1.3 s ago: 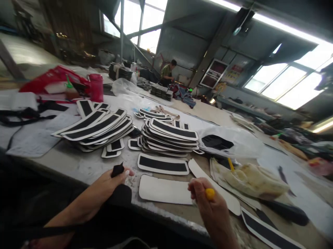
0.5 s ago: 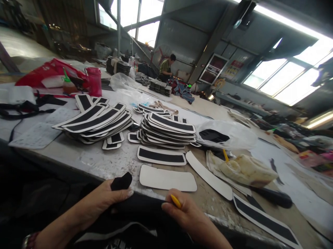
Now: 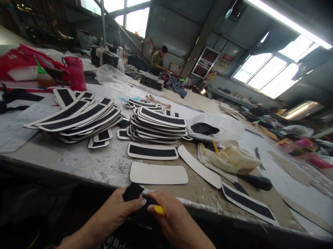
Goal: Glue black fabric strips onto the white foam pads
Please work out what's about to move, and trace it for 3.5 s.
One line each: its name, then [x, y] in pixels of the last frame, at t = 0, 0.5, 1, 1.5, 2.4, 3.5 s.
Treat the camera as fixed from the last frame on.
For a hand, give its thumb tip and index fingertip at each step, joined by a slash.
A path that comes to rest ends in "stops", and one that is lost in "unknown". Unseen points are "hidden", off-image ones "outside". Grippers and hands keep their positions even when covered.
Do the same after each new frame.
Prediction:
yellow-handled glue brush: [159, 210] [170, 193] [158, 160] [157, 163] [155, 160] [153, 167]
black fabric strip: [143, 213] [142, 199] [151, 169] [151, 170] [151, 169] [151, 173]
small black fabric piece: [133, 192] [114, 183] [125, 164] [127, 163] [124, 164] [129, 165]
left hand: [148, 198]/[142, 202] [132, 182]/[125, 190] [139, 162]/[127, 176] [141, 163]/[128, 176] [136, 161]/[126, 176] [139, 169]/[131, 175]
right hand: [155, 209]/[148, 202] [158, 196]/[162, 202] [153, 166]/[159, 169] [154, 167]/[159, 170] [152, 165]/[157, 167] [151, 169]/[152, 172]

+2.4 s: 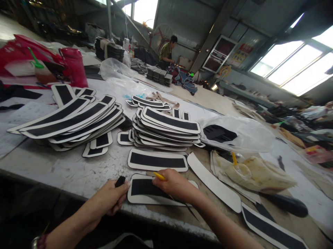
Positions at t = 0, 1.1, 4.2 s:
yellow-handled glue brush: [160, 176] [157, 182] [213, 191]
black fabric strip: [153, 188] [154, 192] [162, 193]
left hand: [136, 178]/[123, 198] [139, 189]/[128, 198] [134, 186]/[113, 203]
right hand: [156, 182]/[162, 187] [154, 186]/[155, 189] [199, 188]/[207, 198]

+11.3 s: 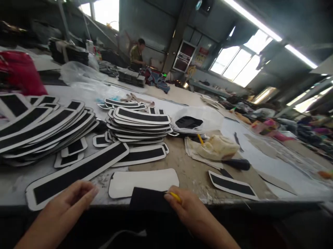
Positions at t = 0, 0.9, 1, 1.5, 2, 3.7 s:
yellow-handled glue brush: [175, 197] [147, 173] [147, 172] [177, 174] [175, 172] [188, 172]
black fabric strip: [150, 201] [137, 181] [137, 181] [143, 182] [143, 182] [140, 180]
right hand: [168, 195]/[174, 206] [143, 176]/[145, 182] [142, 176]/[145, 183] [173, 177]/[175, 180] [170, 176]/[173, 178] [177, 171]/[181, 179]

